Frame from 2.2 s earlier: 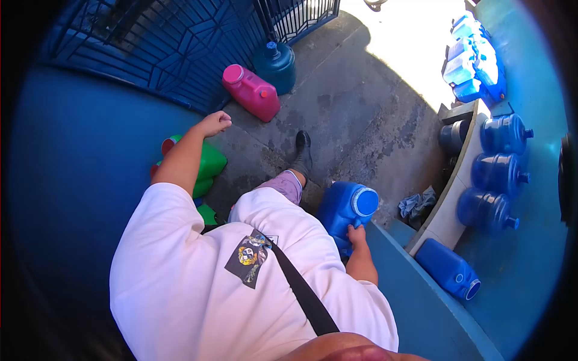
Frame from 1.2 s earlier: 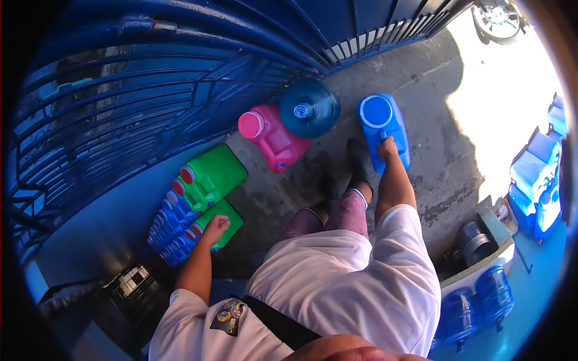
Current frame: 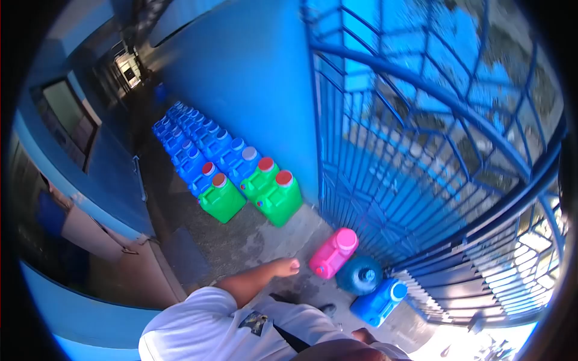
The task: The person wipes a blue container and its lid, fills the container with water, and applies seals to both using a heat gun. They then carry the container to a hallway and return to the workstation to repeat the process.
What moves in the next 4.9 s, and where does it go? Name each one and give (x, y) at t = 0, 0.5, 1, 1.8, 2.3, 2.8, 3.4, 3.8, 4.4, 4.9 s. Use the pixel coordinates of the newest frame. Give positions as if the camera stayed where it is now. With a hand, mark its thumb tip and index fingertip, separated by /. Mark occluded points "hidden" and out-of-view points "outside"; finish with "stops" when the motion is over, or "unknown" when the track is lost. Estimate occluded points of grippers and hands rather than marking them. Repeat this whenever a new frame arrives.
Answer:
left hand: (298, 271)/(297, 267) (229, 294)/(227, 294) (199, 288)/(199, 291) (143, 268)/(144, 272) (125, 273)/(127, 275) (85, 290)/(86, 291) (87, 305)/(89, 307) (66, 294)/(67, 296) stops
right hand: (351, 334)/(353, 331) (335, 257)/(340, 252) (277, 250)/(282, 249) (170, 207)/(174, 206) (155, 210)/(158, 209) (93, 247)/(95, 248) (96, 245)/(98, 244) (87, 253)/(90, 253) (73, 251)/(75, 250) (69, 254)/(71, 253)

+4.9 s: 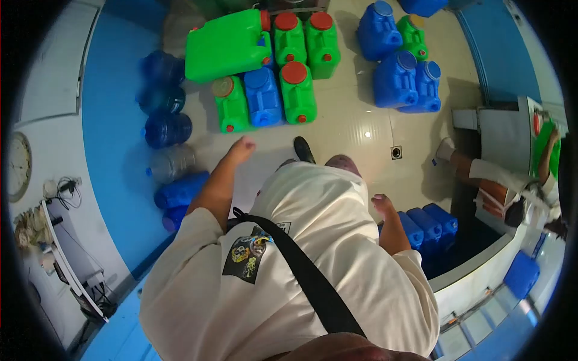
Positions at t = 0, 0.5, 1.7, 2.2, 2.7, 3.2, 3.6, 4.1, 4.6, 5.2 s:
blue jug with red spigot, marked ALAN: (378, 358) (378, 358) (378, 358) (378, 358) (378, 358) (378, 358) (378, 358) (378, 358) outside (464, 329)
left hand: (254, 146)/(252, 145) (243, 159)/(238, 157) (247, 167)/(243, 166) (247, 164)/(242, 162) (253, 163)/(249, 162) (252, 150)/(248, 147) (240, 191)/(234, 190) outside outside outside
right hand: (371, 197)/(375, 195) (383, 136)/(385, 133) (393, 125)/(396, 122) (390, 133)/(392, 129) (391, 146)/(394, 142) (391, 151)/(393, 149) (372, 118)/(373, 117) (310, 106)/(302, 107) (303, 202)/(297, 200) (336, 287)/(332, 288)

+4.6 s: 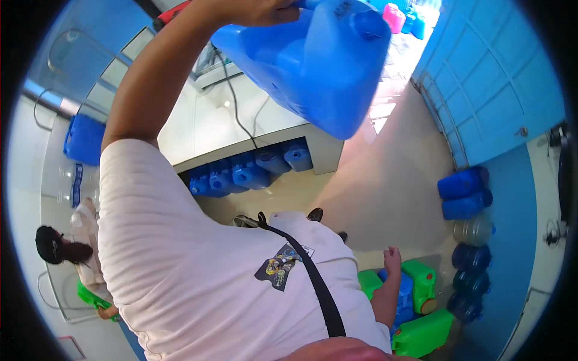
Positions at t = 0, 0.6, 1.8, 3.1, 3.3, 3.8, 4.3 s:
blue jug with red spigot, marked ALAN: (307, 63) (152, 128) (136, 98) stops
red screw lid: (184, 24) (120, 52) (106, 86) stops
blue shrink seal: hidden hidden hidden (174, 78) (180, 62) (174, 87) (170, 88)
left hand: (292, 9)/outside (110, 77)/(115, 61) (122, 96)/(106, 85) (168, 81)/(173, 82) (169, 82)/(172, 80) (171, 84)/(174, 81) (164, 92)/(159, 89)
right hand: (386, 250)/(390, 247) (360, 171)/(361, 165) (246, 43)/(249, 41) (173, 75)/(178, 72) (179, 69)/(182, 64) (178, 86)/(177, 78) (172, 83)/(173, 85)

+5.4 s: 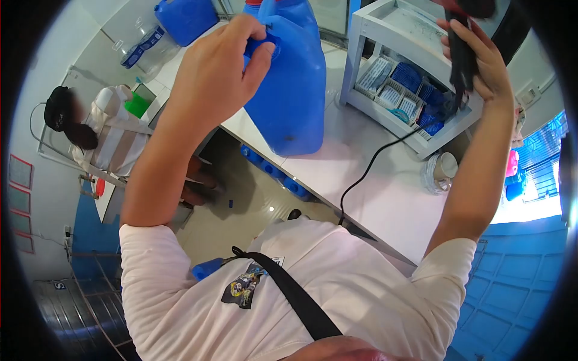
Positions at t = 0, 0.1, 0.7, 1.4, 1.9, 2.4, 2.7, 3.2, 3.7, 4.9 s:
blue jug with red spigot, marked ALAN: (287, 81) (287, 81) (287, 81) (287, 81) (287, 81) (287, 81) (287, 81) (257, 73) (240, 65) (261, 63)
red screw lid: (254, 2) (254, 2) hidden hidden hidden hidden hidden outside (224, 21) (343, 104)
red and black heat gun: (465, 27) (471, 34) (484, 115) (411, 119) (416, 121) (438, 127) (477, 65) (428, 28) (449, 50) (449, 50)
blue shrink seal: (262, 49) (261, 48) (258, 53) (265, 46) (265, 46) (265, 46) (265, 46) hidden hidden (298, 100)
left hand: (269, 54)/(259, 34) (274, 60)/(264, 30) (262, 66)/(269, 32) (255, 59)/(289, 14) (264, 77)/outside (287, 57)/(297, 22) (266, 56)/(272, 29) (249, 19)/(243, 13) (198, 10)/(200, 12) (336, 112)/(338, 104)
right hand: (453, 22)/(443, 21) (464, 42)/(452, 36) (474, 168)/(467, 118) (414, 175)/(396, 134) (415, 173)/(395, 131) (442, 172)/(424, 134) (475, 81)/(458, 78) (437, 36)/(445, 25) (303, 93)/(314, 78) (341, 113)/(359, 104)

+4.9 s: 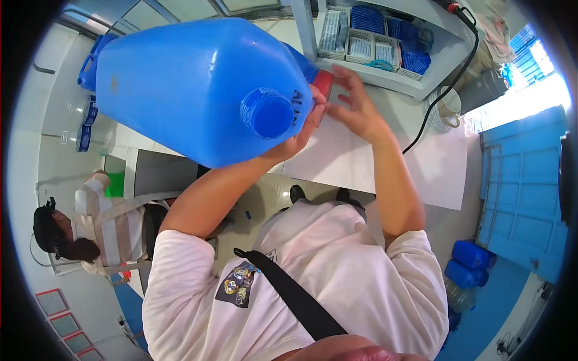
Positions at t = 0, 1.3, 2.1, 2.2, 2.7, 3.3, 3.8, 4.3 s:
blue jug with red spigot, marked ALAN: (203, 90) (180, 74) (173, 57) (181, 71) stops
red screw lid: (322, 88) (278, 74) (249, 43) (268, 74) (286, 99) (318, 134) stops
clear plastic lid liner: hidden (278, 76) hidden hidden hidden (296, 102) stops
left hand: (323, 110)/(322, 100) (126, 22)/(137, 19) (179, 90)/(146, 77) (179, 96)/(149, 90) (240, 93)/(256, 102) (239, 98)/(248, 103) (268, 105)/(280, 110) (314, 95)/(316, 90)
right hand: (323, 99)/(336, 76) (283, 72)/(284, 64) (252, 49)/(257, 36) (271, 84)/(273, 65) (284, 117)/(298, 76) (321, 103)/(331, 76) (359, 45)/(365, 41) (325, 96)/(329, 94)

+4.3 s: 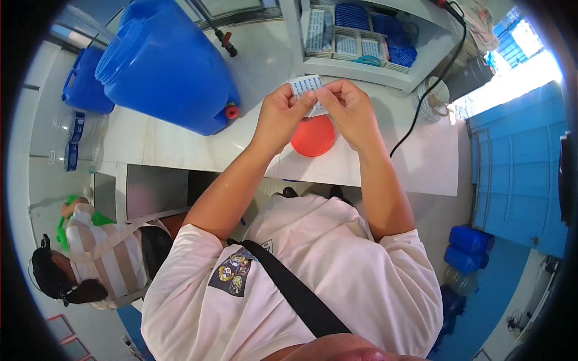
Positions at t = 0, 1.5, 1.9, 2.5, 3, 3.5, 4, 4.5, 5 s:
red and black heat gun: (443, 4) (443, 4) (443, 4) outside outside (299, 99) (291, 92) (307, 96) (407, 19)
clear printed shrink seal: (308, 95) (296, 97) (279, 106) (229, 116) stops
left hand: (309, 94)/(310, 89) (286, 99)/(290, 92) (262, 110)/(265, 110) (229, 117)/(224, 123) (240, 117)/(223, 119) (240, 118)/(223, 115) (240, 117)/(224, 115) (239, 124)/(226, 120) (142, 126)/(142, 125)
right hand: (321, 94)/(324, 92) (308, 96)/(311, 98) (297, 93)/(306, 76) outside (496, 42)/outside (307, 135)/(304, 129) (298, 125)/(292, 117) (314, 128)/(305, 120) (403, 61)/(369, 27)

